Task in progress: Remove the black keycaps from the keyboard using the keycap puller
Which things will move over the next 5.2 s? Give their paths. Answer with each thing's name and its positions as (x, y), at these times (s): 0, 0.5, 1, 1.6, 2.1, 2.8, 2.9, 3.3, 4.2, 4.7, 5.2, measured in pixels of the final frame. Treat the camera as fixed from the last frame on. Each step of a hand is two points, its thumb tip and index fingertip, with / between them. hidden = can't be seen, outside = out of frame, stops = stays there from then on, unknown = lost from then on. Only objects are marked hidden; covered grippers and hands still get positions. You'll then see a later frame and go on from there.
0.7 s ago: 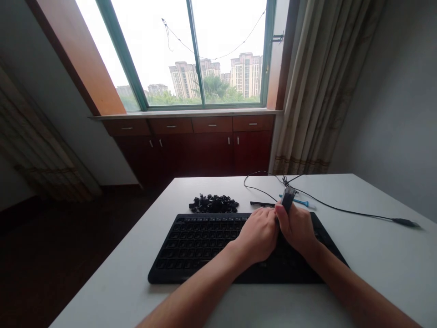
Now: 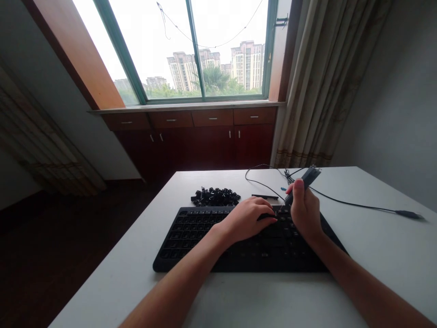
gray keycap puller: (300, 187) (301, 185) (296, 187) (299, 185) (292, 192) (288, 197) (287, 198) stops
wide black keycap: (273, 215) (235, 185) (242, 200) (245, 201) stops
left hand: (278, 221)/(278, 218) (238, 187)/(239, 185) (244, 199)/(247, 201) (272, 224)/(275, 222) (277, 231)/(278, 227) (276, 230)/(278, 225) (276, 230)/(279, 226) (276, 227)/(279, 227) (275, 225)/(279, 224) (279, 227)/(283, 224) (285, 226)/(290, 207)
right hand: (298, 182)/(288, 196) (302, 175)/(289, 190) (293, 176)/(285, 192) (287, 176)/(287, 192) (279, 194)/(286, 206) (276, 200)/(282, 212) (276, 202)/(282, 212) (278, 202)/(292, 213) (276, 201)/(283, 213) (271, 202)/(285, 217) (272, 194)/(270, 202)

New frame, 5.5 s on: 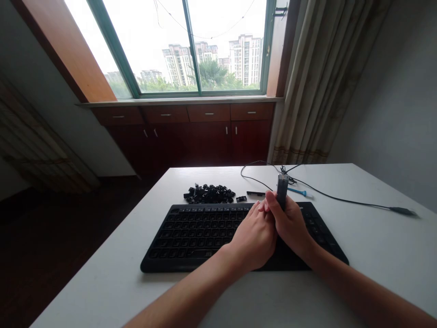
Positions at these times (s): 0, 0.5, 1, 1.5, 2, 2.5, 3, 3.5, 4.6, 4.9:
gray keycap puller: (281, 198) (296, 191) (291, 186) (285, 189) (281, 196) (278, 201) (287, 196) (288, 194) (284, 199) (280, 201)
left hand: (277, 230)/(284, 206) (279, 228)/(279, 208) (273, 226)/(274, 221) (270, 227)/(273, 217) (271, 231)/(274, 217) (281, 226)/(285, 210) (278, 224)/(279, 220) (283, 229)/(277, 222) (274, 225)/(276, 217) (274, 228)/(274, 208)
right hand: (268, 193)/(266, 207) (283, 183)/(281, 202) (280, 181)/(281, 198) (271, 189)/(281, 208) (265, 198)/(274, 215) (264, 201)/(273, 215) (272, 195)/(282, 213) (270, 193)/(275, 220) (266, 198)/(268, 210) (262, 189)/(270, 209)

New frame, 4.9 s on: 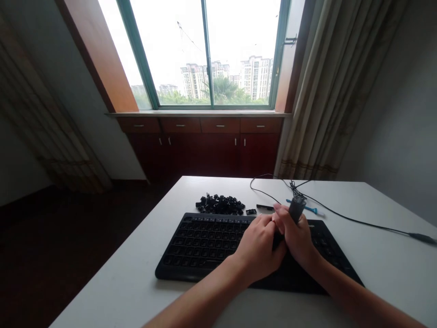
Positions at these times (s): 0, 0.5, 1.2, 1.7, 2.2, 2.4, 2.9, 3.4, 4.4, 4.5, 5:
gray keycap puller: (292, 217) (297, 222) (320, 213) (308, 213) (299, 211) (298, 209) (298, 211) (295, 212) (294, 219) (296, 223) (334, 206)
black keycap: hidden hidden (283, 235) (238, 203) hidden hidden hidden hidden hidden hidden hidden
left hand: (285, 245)/(285, 224) (289, 250)/(289, 217) (287, 239)/(286, 237) (241, 202)/(242, 203) (274, 237)/(273, 235) (285, 257)/(285, 249) (284, 257)/(288, 246) (283, 257)/(282, 248) (293, 252)/(296, 230) (293, 251)/(298, 226) (298, 252)/(291, 224)
right hand: (274, 204)/(281, 225) (279, 207)/(283, 229) (302, 198)/(313, 224) (291, 199)/(304, 222) (283, 198)/(295, 219) (281, 200)/(295, 220) (281, 200)/(292, 222) (280, 203)/(288, 225) (275, 206)/(287, 230) (278, 208)/(290, 233) (307, 191)/(320, 217)

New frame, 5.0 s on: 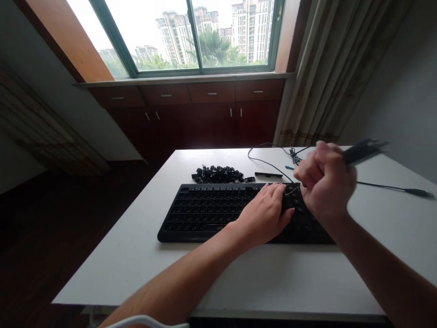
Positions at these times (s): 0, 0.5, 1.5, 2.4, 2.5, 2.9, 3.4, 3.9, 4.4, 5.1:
gray keycap puller: (339, 162) (309, 171) (305, 173) (303, 173) stops
black keycap: hidden (280, 206) (245, 188) (242, 186) (241, 188) (241, 186) (240, 186) (239, 189) (244, 182) hidden
left hand: (294, 212)/(288, 188) (282, 212)/(278, 209) (251, 190)/(253, 187) (248, 190)/(252, 192) (248, 190)/(252, 192) (248, 189)/(252, 191) (248, 189)/(253, 191) (248, 192)/(252, 193) (249, 185)/(249, 183) (266, 199)/(266, 196)
right hand: (310, 150)/(322, 176) (296, 156)/(307, 176) (289, 159)/(302, 178) (287, 160)/(300, 177) (287, 160)/(300, 177) (287, 160)/(300, 178) (286, 161)/(299, 178) (287, 160)/(300, 177) (285, 161)/(297, 178) (283, 162)/(292, 178)

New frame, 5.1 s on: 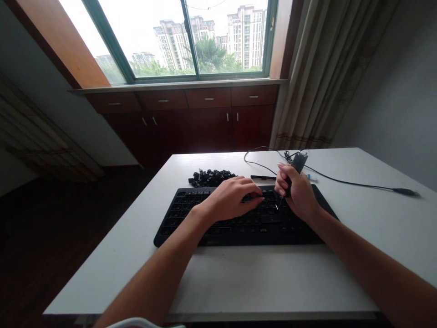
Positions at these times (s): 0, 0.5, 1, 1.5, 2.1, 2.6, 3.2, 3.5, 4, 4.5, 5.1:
gray keycap puller: (294, 174) (283, 172) (297, 180) (300, 180) (299, 184) (293, 186) (288, 197) (274, 200) (282, 191) (287, 195) (304, 178)
left hand: (262, 199)/(262, 197) (281, 225)/(280, 219) (278, 224)/(280, 219) (274, 221)/(282, 221) (273, 222)/(281, 221) (285, 224)/(281, 210) (281, 225)/(285, 204) (287, 224)/(284, 212) (283, 216)/(283, 205) (289, 216)/(290, 190) (288, 226)/(279, 202)
right hand: (278, 163)/(286, 178) (269, 167)/(276, 179) (278, 173)/(292, 193) (281, 173)/(298, 191) (281, 174)/(289, 195) (276, 178)/(283, 198) (269, 192)/(276, 205) (263, 204)/(271, 210) (267, 197)/(273, 201) (274, 200)/(274, 205) (296, 171)/(291, 189)

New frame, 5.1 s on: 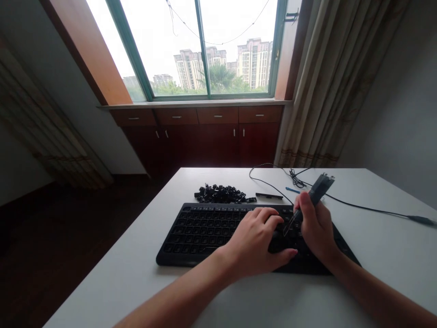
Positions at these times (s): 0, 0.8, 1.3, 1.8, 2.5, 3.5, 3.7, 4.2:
gray keycap puller: (311, 200) (309, 199) (312, 195) (319, 191) (321, 189) (318, 191) (316, 192) (314, 193)
black keycap: (281, 236) (229, 190) (237, 194) hidden hidden hidden hidden hidden
left hand: (296, 252)/(286, 224) (238, 191)/(234, 186) (245, 196)/(244, 190) (269, 281)/(276, 209) (264, 279)/(276, 209) (230, 170)/(240, 191) (248, 188)/(252, 199) (276, 231)/(273, 226)
right hand: (302, 194)/(298, 211) (304, 190)/(296, 206) (311, 182)/(302, 199) (317, 178)/(310, 192) (319, 175)/(313, 191) (314, 179)/(309, 194) (312, 180)/(307, 195) (309, 181)/(305, 196)

